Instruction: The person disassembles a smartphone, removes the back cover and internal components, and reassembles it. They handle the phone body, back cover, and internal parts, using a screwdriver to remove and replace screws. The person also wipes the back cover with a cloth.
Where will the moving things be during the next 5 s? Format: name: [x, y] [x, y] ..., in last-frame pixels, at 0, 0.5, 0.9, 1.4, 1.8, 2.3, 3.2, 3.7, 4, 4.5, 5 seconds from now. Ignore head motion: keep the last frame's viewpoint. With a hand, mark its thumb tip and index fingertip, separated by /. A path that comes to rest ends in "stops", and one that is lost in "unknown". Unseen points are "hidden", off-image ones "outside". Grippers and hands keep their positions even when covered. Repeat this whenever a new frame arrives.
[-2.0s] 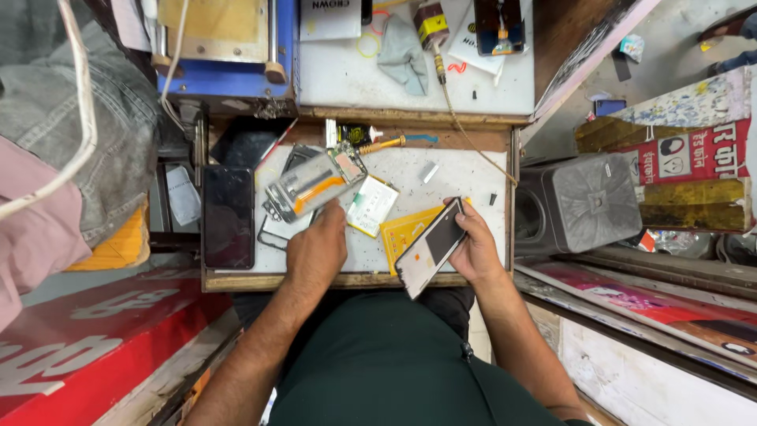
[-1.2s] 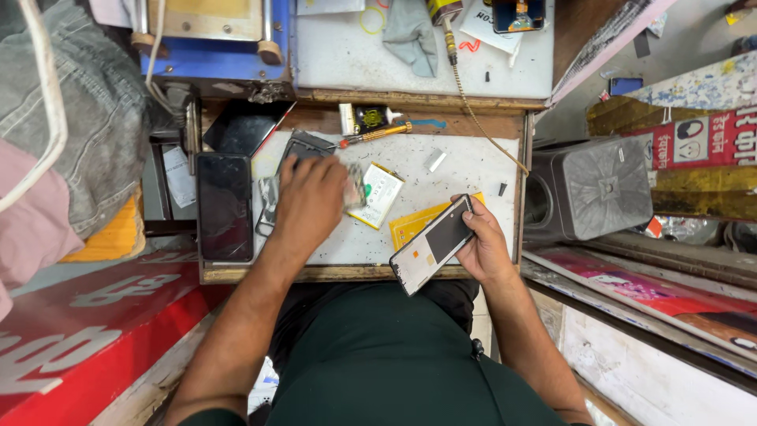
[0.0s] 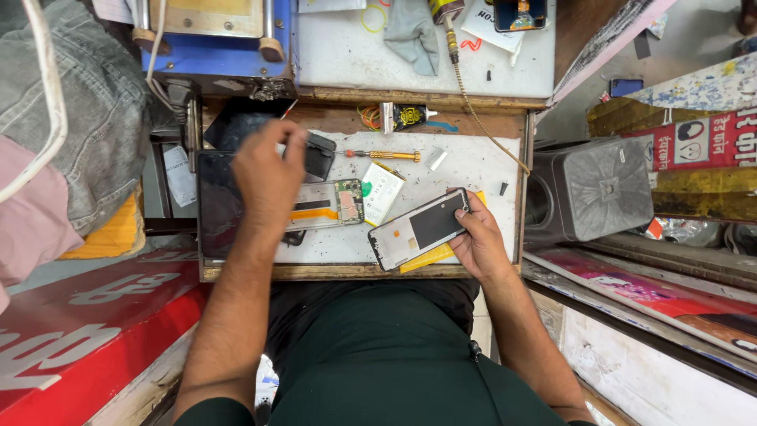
left hand: [303, 131]/[293, 131] [242, 91]/[236, 93] [254, 93]/[242, 86] [268, 116]/[266, 114] [403, 135]/[391, 122] [374, 175]/[375, 168] unknown

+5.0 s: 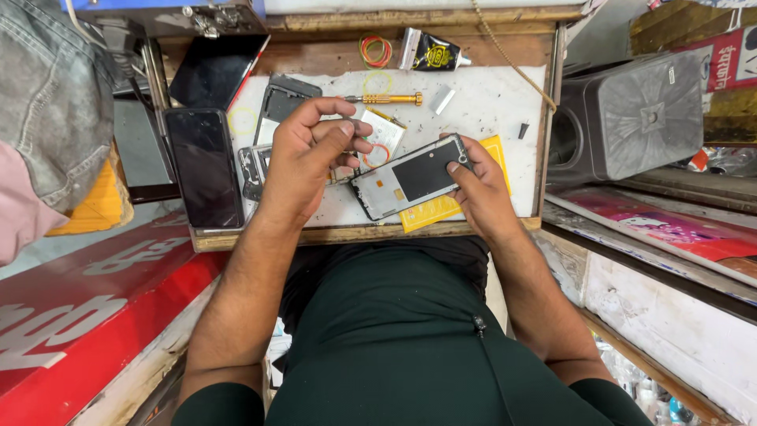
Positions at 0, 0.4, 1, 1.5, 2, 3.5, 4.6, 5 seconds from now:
phone display panel with black patch: [412, 176] [411, 179] [438, 177] stops
thin metal blade: [352, 122] [361, 130] [446, 141] stops
left hand: [346, 128]/[348, 111] [365, 135]/[368, 129] [446, 150]/[444, 143] [451, 153]/[448, 145] [452, 152]/[448, 143] [452, 156]/[449, 148] [450, 154]/[448, 145] [448, 150]/[444, 142]

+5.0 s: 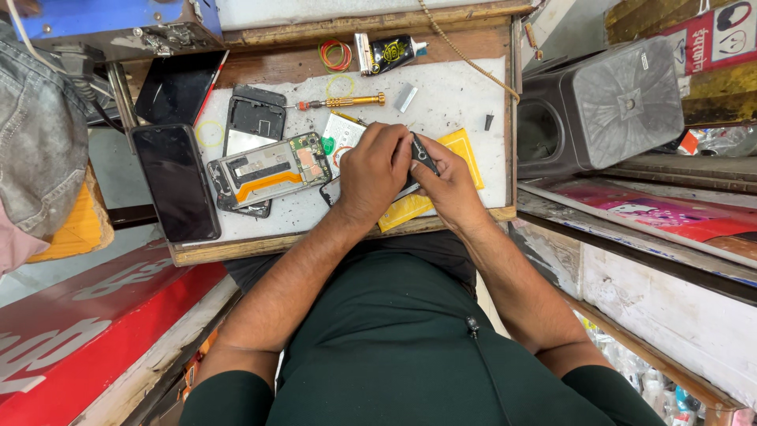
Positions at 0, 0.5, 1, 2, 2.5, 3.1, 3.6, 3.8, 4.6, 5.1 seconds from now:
phone display panel with black patch: [409, 166] [411, 165] [409, 165] [408, 169] [408, 167] [389, 174] [371, 181] [368, 176] [350, 193] [354, 200]
yellow cleaning wipe packet: [455, 155] [455, 155] [455, 155] [455, 155] [455, 155] [455, 155] [455, 155] [407, 198] [445, 149] [445, 149]
left hand: [410, 142]/[405, 134] [413, 146]/[408, 138] [410, 145]/[405, 137] [410, 149]/[407, 140] [406, 141]/[401, 134] [383, 154]/[379, 150] [365, 177]/[357, 170] [353, 178]/[348, 171] [345, 179]/[339, 175] [355, 183]/[348, 176]
right hand: [411, 166]/[405, 136] [412, 166]/[405, 137] [410, 166]/[404, 135] [409, 167]/[404, 137] [410, 167]/[404, 136] [415, 164]/[409, 138] [408, 146]/[411, 136] [395, 144]/[405, 139] [455, 101]/[459, 103] [418, 172]/[400, 167]

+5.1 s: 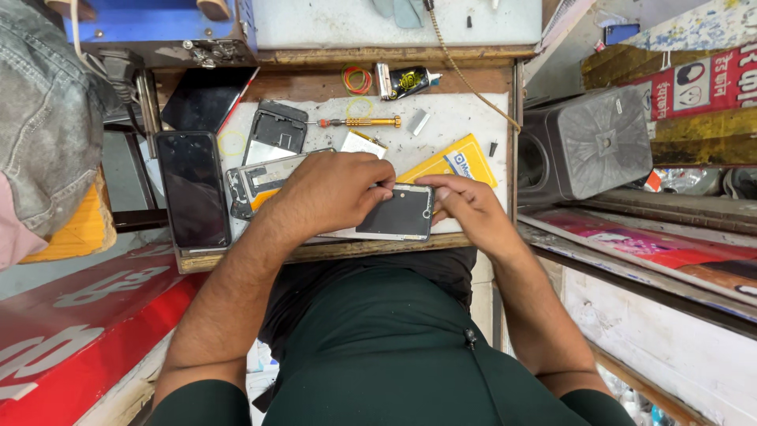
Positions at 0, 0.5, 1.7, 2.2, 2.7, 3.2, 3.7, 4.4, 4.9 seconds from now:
phone display panel with black patch: [381, 214] [402, 203] [415, 193] [419, 192] [411, 192] [408, 192] [383, 178] [407, 187] [393, 178]
left hand: [388, 198]/[380, 191] [406, 181]/[403, 172] [395, 141]/[390, 139] [416, 163]/[413, 156] [389, 139]/[386, 138] [390, 144]/[387, 142] [434, 190]/[432, 183] [377, 135]/[375, 132] [420, 171]/[418, 165]
right hand: [439, 192]/[421, 186] [432, 192]/[420, 182] [439, 218]/[436, 197] [438, 220]/[436, 196] [438, 220]/[434, 196] [435, 222]/[433, 196] [426, 221]/[425, 199] [438, 216]/[433, 190] [429, 216]/[429, 188]

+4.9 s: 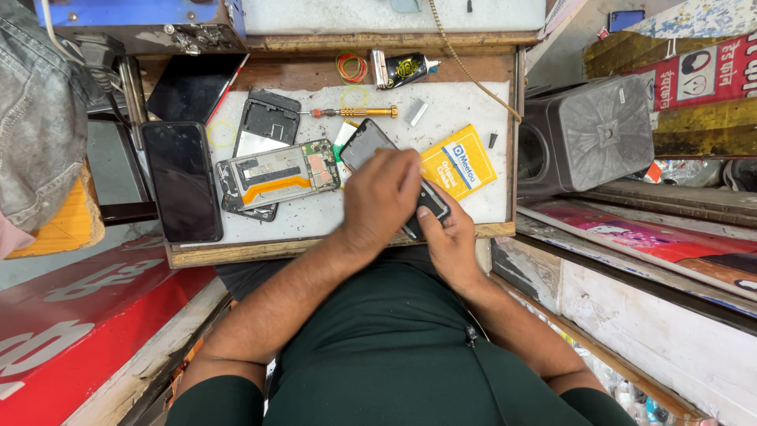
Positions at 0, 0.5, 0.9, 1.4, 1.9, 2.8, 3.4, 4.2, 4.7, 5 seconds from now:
phone display panel with black patch: [388, 169] [409, 196] [418, 200] [422, 165] [403, 152] [402, 151] [401, 151] [427, 176] stops
left hand: [415, 163]/[413, 156] [371, 149]/[383, 137] [411, 171]/[403, 163] [414, 150]/[424, 126] [461, 180]/[452, 177] [461, 180]/[455, 176] [449, 170]/[442, 169] [422, 153]/[417, 151] [422, 158]/[416, 157] [413, 151]/[408, 151]
right hand: [425, 209]/[425, 180] [451, 207]/[441, 185] [458, 206]/[444, 186] [448, 180]/[441, 159] [436, 185]/[438, 158] [437, 186]/[437, 159] [436, 186]/[436, 165] [439, 191]/[437, 168] [446, 200]/[444, 177] [446, 200]/[443, 179]

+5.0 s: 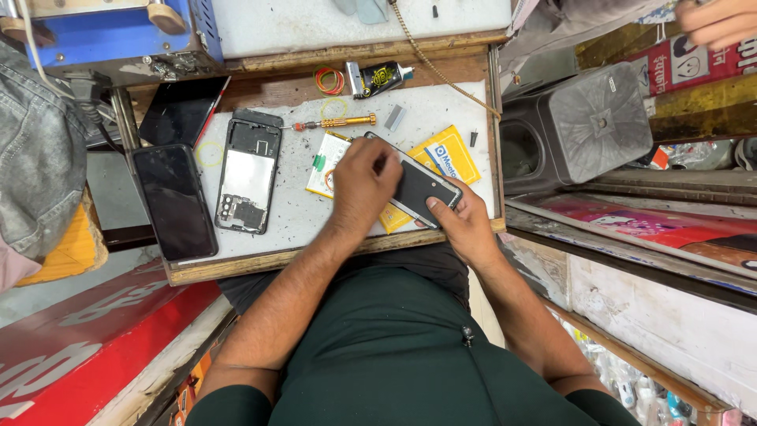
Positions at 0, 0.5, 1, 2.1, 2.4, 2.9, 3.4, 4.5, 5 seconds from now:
phone display panel with black patch: [409, 181] [405, 181] [401, 171] [457, 160] [435, 171] [440, 168] [439, 183] [320, 168] [329, 148]
white phone battery: [330, 164] [330, 164] [330, 164] [330, 164] [337, 154] [375, 139] [430, 116] hidden hidden
red rubber band: [331, 180] [331, 180] [331, 180] [352, 188] [353, 190] [354, 195] hidden hidden hidden
left hand: [392, 154]/[387, 154] [379, 146]/[376, 143] [417, 172]/[413, 169] [345, 199]/[342, 189] [343, 179]/[341, 168] [334, 160]/[340, 147] [408, 104]/[408, 101] [323, 160]/[317, 155] [334, 162]/[330, 155]
right hand: [431, 200]/[428, 179] [431, 200]/[428, 179] [433, 201]/[433, 178] [483, 185]/[481, 166] [461, 193]/[458, 176] [466, 192]/[465, 173] [461, 193]/[453, 175] [375, 158]/[361, 141] [363, 130]/[361, 123]

